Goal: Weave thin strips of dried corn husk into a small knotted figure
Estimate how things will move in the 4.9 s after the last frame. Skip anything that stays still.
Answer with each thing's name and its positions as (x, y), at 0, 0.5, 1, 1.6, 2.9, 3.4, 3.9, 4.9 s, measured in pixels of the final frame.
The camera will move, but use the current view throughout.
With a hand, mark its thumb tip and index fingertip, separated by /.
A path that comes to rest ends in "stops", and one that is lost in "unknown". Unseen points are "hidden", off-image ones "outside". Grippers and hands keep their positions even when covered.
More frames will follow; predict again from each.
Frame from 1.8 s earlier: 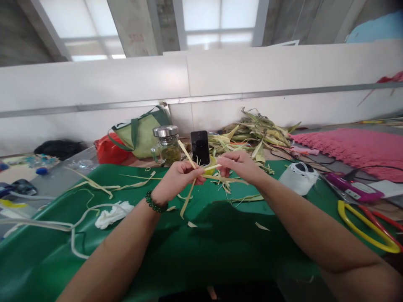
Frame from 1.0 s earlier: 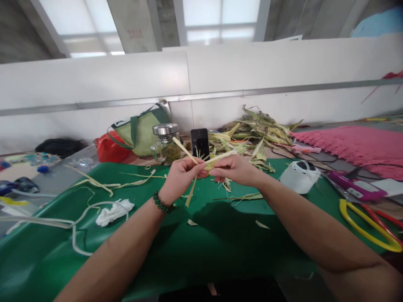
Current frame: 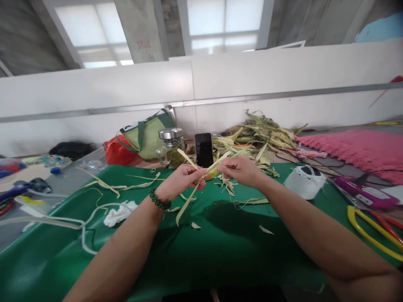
left hand: (210, 172)/(206, 182) (217, 179)/(215, 190) (217, 180)/(213, 183) (214, 175)/(213, 180) (204, 159)/(213, 180) (215, 175)/(209, 177) (214, 171)/(210, 175) (215, 175)/(211, 182)
right hand: (216, 167)/(222, 176) (209, 168)/(211, 178) (212, 163)/(219, 177) (217, 158)/(222, 171) (213, 173)/(217, 176) (214, 175)/(221, 181) (212, 176)/(208, 178) (215, 174)/(220, 177)

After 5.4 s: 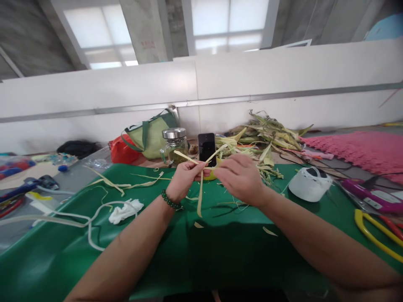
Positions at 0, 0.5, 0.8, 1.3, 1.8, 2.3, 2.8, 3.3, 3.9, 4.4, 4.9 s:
knotted corn husk strips: (203, 166) (207, 166) (208, 167) (208, 169) (206, 170) (208, 172) (210, 172) (211, 169) (208, 173) (210, 170) (210, 169)
left hand: (211, 163)/(208, 166) (215, 166)/(211, 167) (214, 165)/(211, 167) (215, 170)/(210, 181) (214, 170)/(210, 172) (221, 178)/(219, 176) (218, 173)/(218, 173) (213, 171)/(217, 165) (217, 169)/(220, 171) (216, 170)/(220, 166) (218, 170)/(221, 166)
right hand: (216, 171)/(215, 173) (209, 186)/(206, 189) (216, 168)/(217, 172) (216, 176)/(229, 185) (218, 173)/(224, 177) (207, 188)/(206, 190) (215, 175)/(217, 179) (217, 169)/(219, 169) (214, 182)/(211, 184) (217, 179)/(211, 179) (216, 178)/(211, 180)

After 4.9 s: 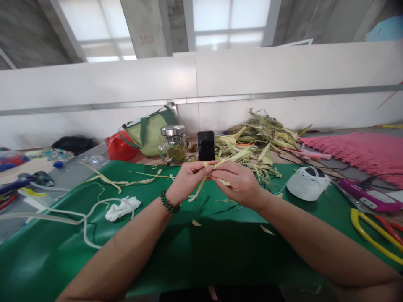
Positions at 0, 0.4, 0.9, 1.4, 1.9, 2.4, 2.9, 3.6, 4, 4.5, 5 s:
knotted corn husk strips: (209, 167) (207, 166) (207, 167) (209, 169) (212, 168) (211, 167) (212, 168) (205, 164) (202, 161) (211, 169) (208, 169)
left hand: (217, 168)/(220, 165) (215, 165)/(215, 169) (215, 164)/(216, 163) (217, 167)/(218, 165) (217, 166)/(219, 166) (218, 169)/(221, 168) (222, 171)/(221, 170) (212, 163)/(211, 161) (207, 160)/(207, 158) (216, 171)/(217, 169) (216, 169)/(212, 172)
right hand: (215, 176)/(210, 178) (210, 182)/(207, 181) (210, 180)/(210, 182) (213, 174)/(214, 180) (218, 168)/(224, 176) (215, 167)/(217, 171) (216, 164)/(220, 168) (227, 151)/(229, 155) (231, 151)/(234, 158) (219, 164)/(218, 168) (225, 157)/(225, 159)

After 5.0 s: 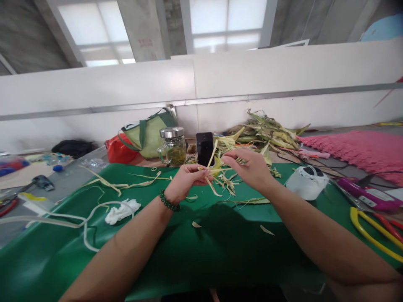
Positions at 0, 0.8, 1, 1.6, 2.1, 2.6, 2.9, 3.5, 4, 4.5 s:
right hand: (223, 158)/(223, 160) (213, 176)/(213, 178) (208, 189)/(207, 191) (216, 169)/(215, 171) (213, 174)/(212, 178) (209, 181)/(206, 181) (217, 168)/(217, 176) (215, 173)/(218, 176) (215, 173)/(219, 171) (215, 177)/(212, 180)

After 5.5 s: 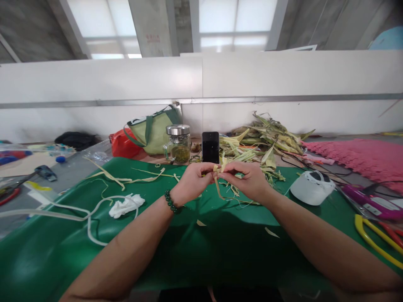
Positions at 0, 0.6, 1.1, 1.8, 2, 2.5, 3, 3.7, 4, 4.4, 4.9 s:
left hand: (217, 175)/(223, 179) (224, 178)/(225, 179) (225, 179)/(223, 177) (220, 167)/(218, 165) (220, 166)/(219, 166) (224, 172)/(220, 170) (225, 172)/(221, 169) (229, 177)/(226, 174) (231, 179)/(229, 179) (221, 169)/(217, 167) (224, 170)/(218, 170)
right hand: (220, 174)/(221, 177) (222, 169)/(224, 174) (221, 170)/(222, 170) (229, 175)/(218, 180) (227, 176)/(219, 181) (230, 165)/(230, 162) (222, 175)/(219, 178) (220, 169)/(222, 170) (222, 168)/(222, 171) (225, 166)/(235, 176) (220, 169)/(220, 167)

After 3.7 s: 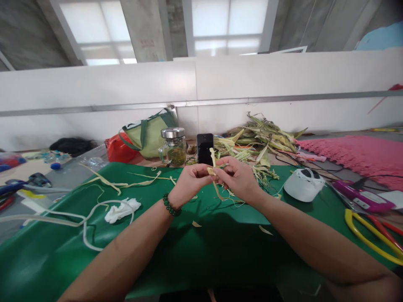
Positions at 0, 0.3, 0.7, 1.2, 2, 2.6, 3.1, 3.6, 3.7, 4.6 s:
left hand: (222, 178)/(220, 175) (223, 180)/(222, 180) (214, 170)/(211, 168) (217, 171)/(212, 171) (223, 181)/(219, 169) (212, 174)/(210, 172) (213, 171)/(211, 169) (216, 171)/(209, 168) (214, 172)/(208, 168) (210, 179)/(213, 175)
right hand: (213, 170)/(216, 171) (215, 169)/(216, 172) (218, 167)/(228, 177) (214, 171)/(213, 169) (217, 173)/(211, 174) (219, 178)/(208, 178) (213, 184)/(206, 187) (217, 169)/(216, 173) (218, 169)/(217, 174) (219, 174)/(220, 180)

